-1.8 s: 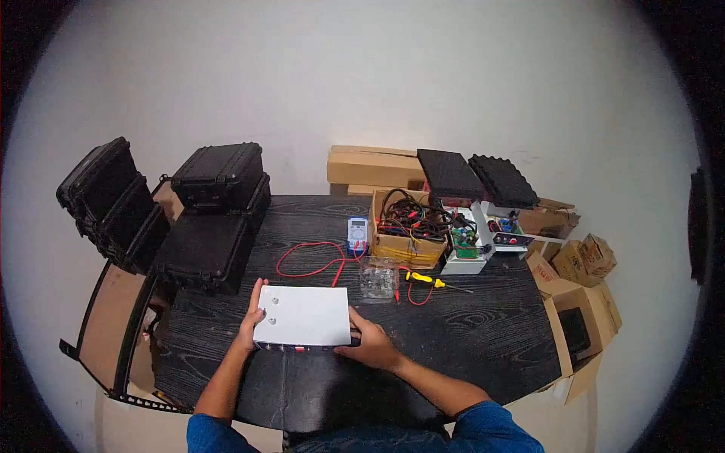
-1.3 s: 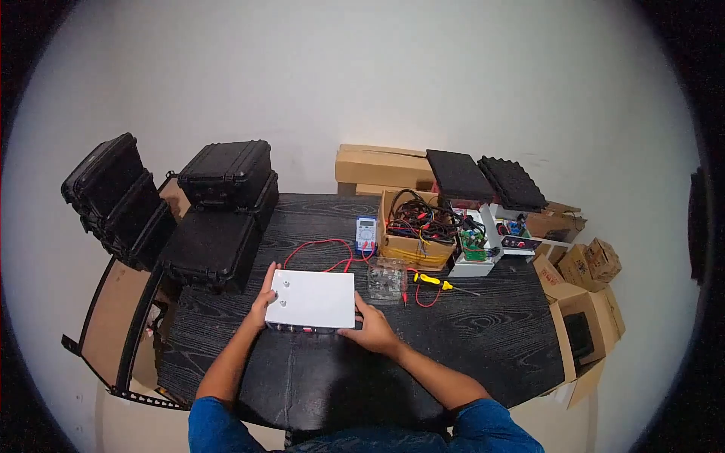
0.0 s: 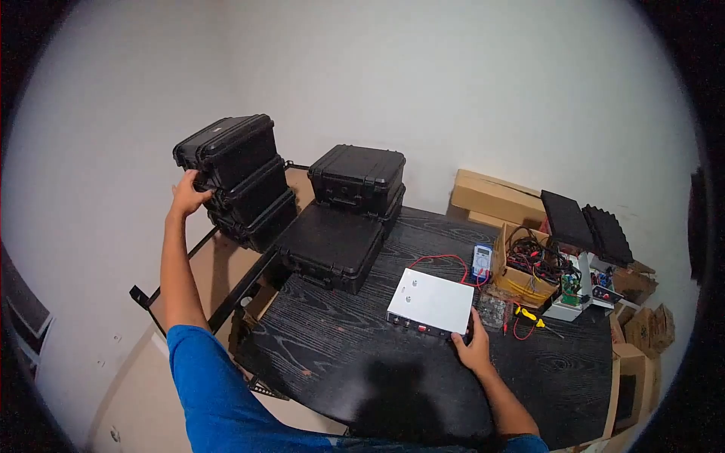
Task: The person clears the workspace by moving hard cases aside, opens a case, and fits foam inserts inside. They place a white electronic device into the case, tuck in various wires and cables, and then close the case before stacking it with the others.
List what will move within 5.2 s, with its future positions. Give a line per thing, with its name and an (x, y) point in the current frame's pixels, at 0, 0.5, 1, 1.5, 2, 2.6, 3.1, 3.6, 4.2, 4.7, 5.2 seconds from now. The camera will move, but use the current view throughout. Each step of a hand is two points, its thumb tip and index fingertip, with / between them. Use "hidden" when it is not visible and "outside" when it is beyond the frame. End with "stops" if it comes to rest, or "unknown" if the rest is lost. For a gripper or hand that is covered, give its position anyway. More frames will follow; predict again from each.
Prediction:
white electronic device: (432, 302) (432, 303) (434, 303) (433, 304) (433, 303) (435, 303) (435, 303) (435, 303) (435, 298) (414, 282) (414, 282)
black hard case with sticker: (227, 148) (217, 148) (229, 250) (318, 332) (325, 341) (331, 353) (409, 375) (490, 389) (485, 387) (491, 374) (490, 374)
left hand: (208, 193)/(199, 172) (186, 184)/(179, 174) (181, 306)/(178, 312) (280, 380)/(274, 385) (288, 387)/(283, 390) (277, 355)/(266, 324) (338, 409)/(335, 378) (413, 422)/(423, 389) (426, 322)/(431, 295) (435, 365)/(446, 322) (421, 417)/(437, 407)
right hand: (453, 335)/(474, 306) (452, 335)/(475, 305) (452, 337)/(474, 307) (452, 337)/(474, 307) (455, 335)/(473, 307) (369, 404)/(363, 366) (420, 434)/(425, 399) (487, 447)/(499, 418) (491, 446)/(499, 416) (498, 428)/(506, 400) (501, 417)/(499, 395)

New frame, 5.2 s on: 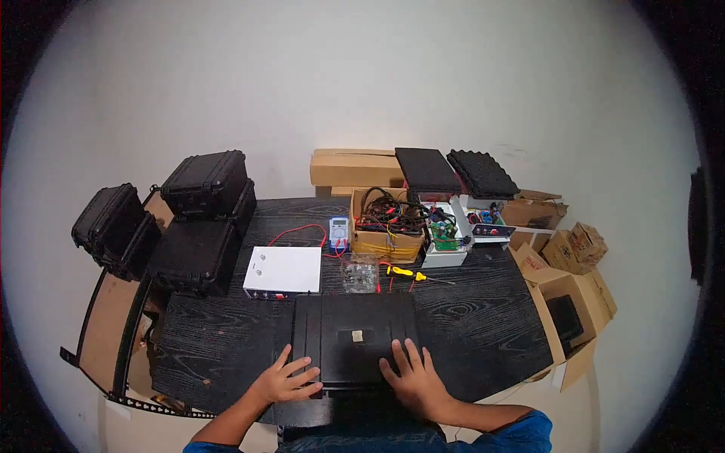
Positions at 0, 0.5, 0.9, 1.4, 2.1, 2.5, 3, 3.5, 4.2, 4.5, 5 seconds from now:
black hard case with sticker: (356, 342) (357, 340) (356, 299) stops
flat black foam sheet: (427, 169) (427, 169) (427, 169) (424, 167) (427, 165) (440, 146) (362, 329) (359, 348) stops
egg-crate black foam sheet: (483, 171) (483, 171) (483, 171) (483, 171) (483, 171) (483, 171) (483, 171) (483, 171) (482, 171) (481, 171) (491, 150)
left hand: (315, 398)/(320, 385) (316, 396)/(317, 362) (285, 214)/(288, 201) (303, 237)/(288, 220) (306, 242)/(289, 222) (306, 247)/(285, 224) (288, 332)/(312, 296) (329, 353)/(323, 328) (339, 377)/(343, 350) stops
right hand: (395, 382)/(381, 361) (419, 393)/(407, 347) (432, 228)/(426, 216) (433, 187)/(431, 176) (447, 164)/(447, 161) (491, 179)/(492, 169) (432, 323)/(427, 320) (414, 340)/(409, 336) (478, 192)/(483, 176) (482, 189)/(482, 179) (507, 158)/(506, 151)

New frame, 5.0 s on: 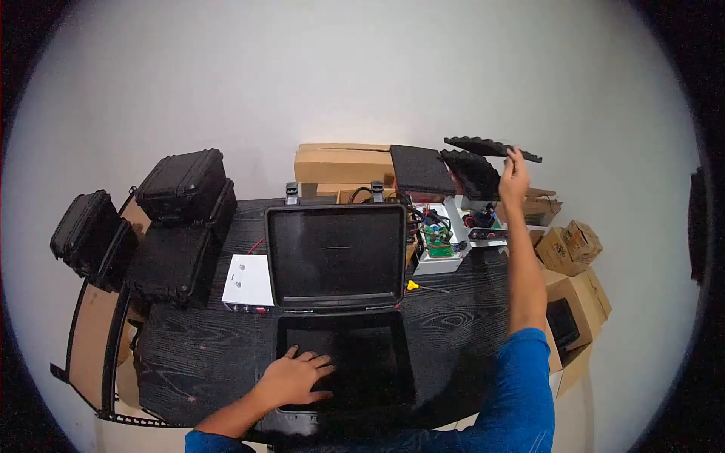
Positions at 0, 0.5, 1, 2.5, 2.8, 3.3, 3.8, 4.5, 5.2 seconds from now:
egg-crate black foam sheet: (492, 148) (367, 236) (342, 267) (336, 256) stops
black foam frame insert: (561, 323) (561, 323) (561, 323) (561, 323) (561, 323) (563, 319) (562, 319) (557, 240) (335, 347)
left hand: (328, 396)/(331, 367) (256, 377)/(251, 276) (296, 321)/(294, 314) (318, 332)/(309, 310) (318, 330)/(309, 309) (313, 328)/(312, 314) (314, 326)/(312, 316) (313, 326)/(312, 316) (273, 333)/(263, 287)
right hand: (509, 159)/(508, 151) (467, 304)/(467, 289) (403, 314)/(400, 304) (383, 281)/(384, 244) (461, 303)/(465, 279) (554, 327)/(564, 324) (563, 331)/(564, 327) (578, 283)/(575, 258) (379, 309)/(356, 305)

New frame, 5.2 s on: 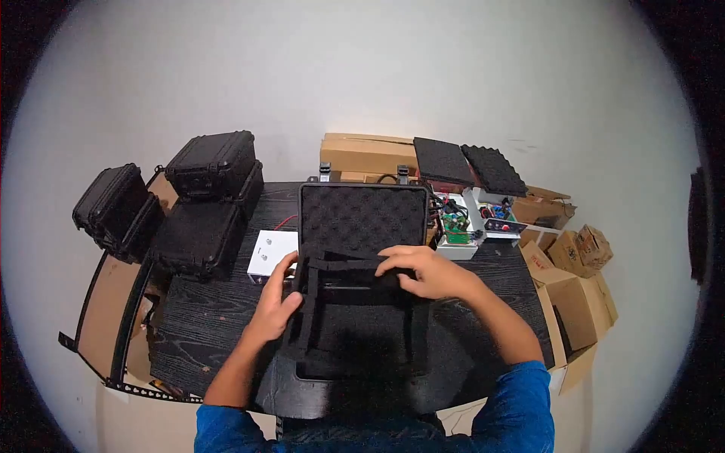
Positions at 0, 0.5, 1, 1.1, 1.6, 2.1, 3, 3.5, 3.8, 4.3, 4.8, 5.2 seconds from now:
white electronic device: (272, 255) (272, 255) (272, 255) (272, 255) (272, 255) (272, 255) (279, 250) (237, 220) (233, 231) (355, 260) (373, 309) (375, 326)
black foam frame insert: (360, 311) (363, 330) (363, 331) (363, 328) (363, 331) (363, 333) (364, 298) stops
left hand: (304, 293)/(295, 253) (325, 308)/(309, 268) (316, 306)/(309, 275) (312, 303)/(308, 273) (332, 322)/(328, 284) (342, 347)/(337, 304) (265, 250)/(250, 237) (208, 220)/(190, 196) (193, 237)/(189, 215) (341, 279)/(344, 254) (322, 329)/(323, 313) (317, 331)/(316, 319)
right hand: (402, 279)/(381, 274) (398, 289)/(376, 285) (390, 295)/(369, 287) (391, 292)/(375, 273) (390, 324)/(386, 284) (388, 345)/(385, 302) (389, 344)/(386, 303) (389, 345)/(389, 302) (360, 327)/(376, 255) (360, 320)/(382, 236) (410, 355)/(382, 277) (404, 357)/(368, 296)

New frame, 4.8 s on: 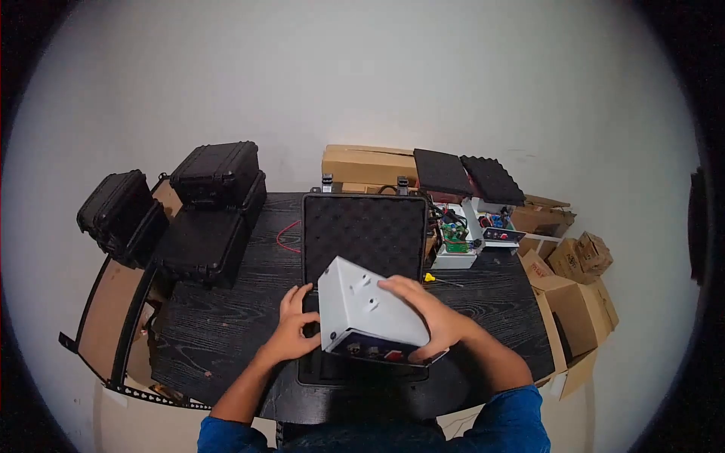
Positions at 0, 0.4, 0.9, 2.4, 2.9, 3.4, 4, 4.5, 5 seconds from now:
white electronic device: (374, 314) (376, 331) (371, 338) (368, 343) stops
left hand: (323, 335)/(325, 320) (319, 337)/(318, 326) (318, 334)/(315, 311) (349, 377)/(366, 324) (350, 372)/(375, 318) (328, 336)/(330, 295) (318, 342)/(318, 308) (319, 347)/(322, 317) (333, 380)/(331, 373)
right hand: (410, 359)/(383, 283) (404, 362)/(370, 302) (399, 369)/(360, 311) (392, 380)/(374, 353) (412, 391)/(419, 378) (392, 377)/(390, 353) (343, 338)/(330, 320) (348, 340)/(335, 323) (419, 328)/(415, 309)

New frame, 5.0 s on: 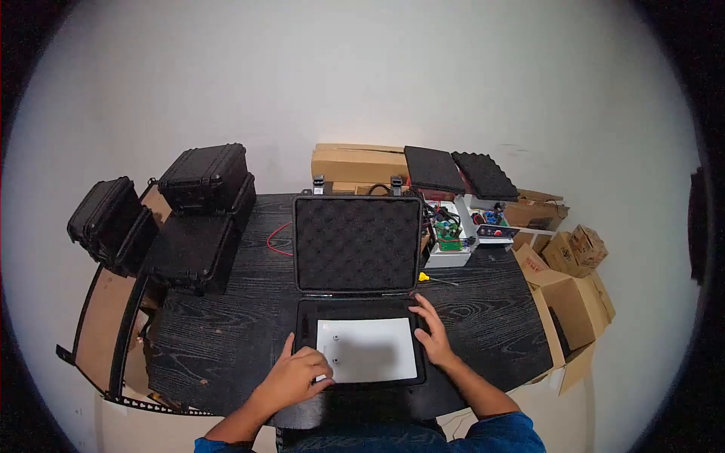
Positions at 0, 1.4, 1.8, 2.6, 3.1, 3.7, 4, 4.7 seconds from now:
white electronic device: (366, 350) (364, 351) (363, 348) (355, 340) (355, 341) (355, 339) (353, 334) (352, 331)
black hard case with sticker: (357, 296) (357, 296) (354, 294) (346, 285) (346, 284) (346, 285) (344, 279) (344, 276)
left hand: (329, 385)/(327, 378) (341, 408)/(333, 344) (334, 404)/(343, 365) (335, 363)/(338, 319) (337, 374)/(362, 319) (322, 395)/(330, 326) (320, 388)/(323, 317) (349, 347)/(367, 292)
right hand: (415, 330)/(410, 310) (379, 340)/(375, 327) (405, 330)/(402, 314) (389, 390)/(388, 371) (389, 389)/(390, 370) (389, 388)/(388, 370) (387, 381)/(386, 362) (415, 227)/(417, 220)

